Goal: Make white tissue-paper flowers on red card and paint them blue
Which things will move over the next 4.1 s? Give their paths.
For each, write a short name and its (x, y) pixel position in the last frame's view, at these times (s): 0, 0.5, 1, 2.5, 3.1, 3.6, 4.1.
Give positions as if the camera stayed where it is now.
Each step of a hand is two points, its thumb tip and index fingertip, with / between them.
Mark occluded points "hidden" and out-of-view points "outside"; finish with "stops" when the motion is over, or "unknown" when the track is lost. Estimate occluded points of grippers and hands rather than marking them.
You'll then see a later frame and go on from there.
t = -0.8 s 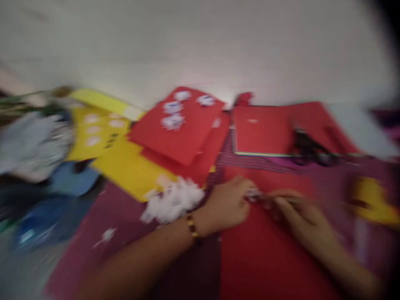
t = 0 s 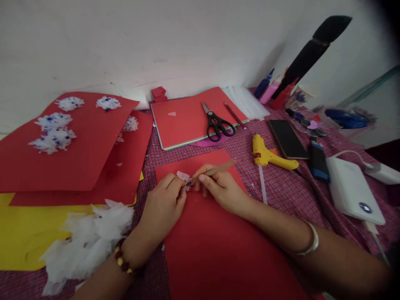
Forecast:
flat wooden stick with blue tip: (212, 172) (214, 168) (219, 163) (225, 171) (215, 208) (218, 204) (218, 214)
small white tissue-paper square: hidden hidden hidden outside (189, 218) (190, 210) (195, 211)
left hand: (182, 187)/(184, 192) (179, 181)/(182, 188) (178, 183)/(181, 187) outside (186, 210)/(190, 216) (189, 212)/(182, 215) (192, 212)/(192, 208)
right hand: (200, 175)/(199, 183) (200, 172)/(198, 180) (206, 165)/(204, 171) (204, 174)/(200, 177) (197, 210)/(196, 211) (198, 200)/(197, 204) (197, 206)/(196, 210)

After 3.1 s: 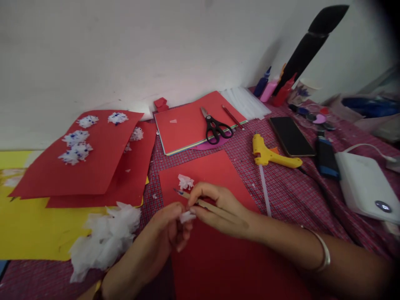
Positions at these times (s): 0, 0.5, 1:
small white tissue-paper square: (187, 217) (189, 210) (191, 210)
right hand: (194, 209)/(192, 210) (195, 200)/(193, 204) (193, 205)/(191, 209)

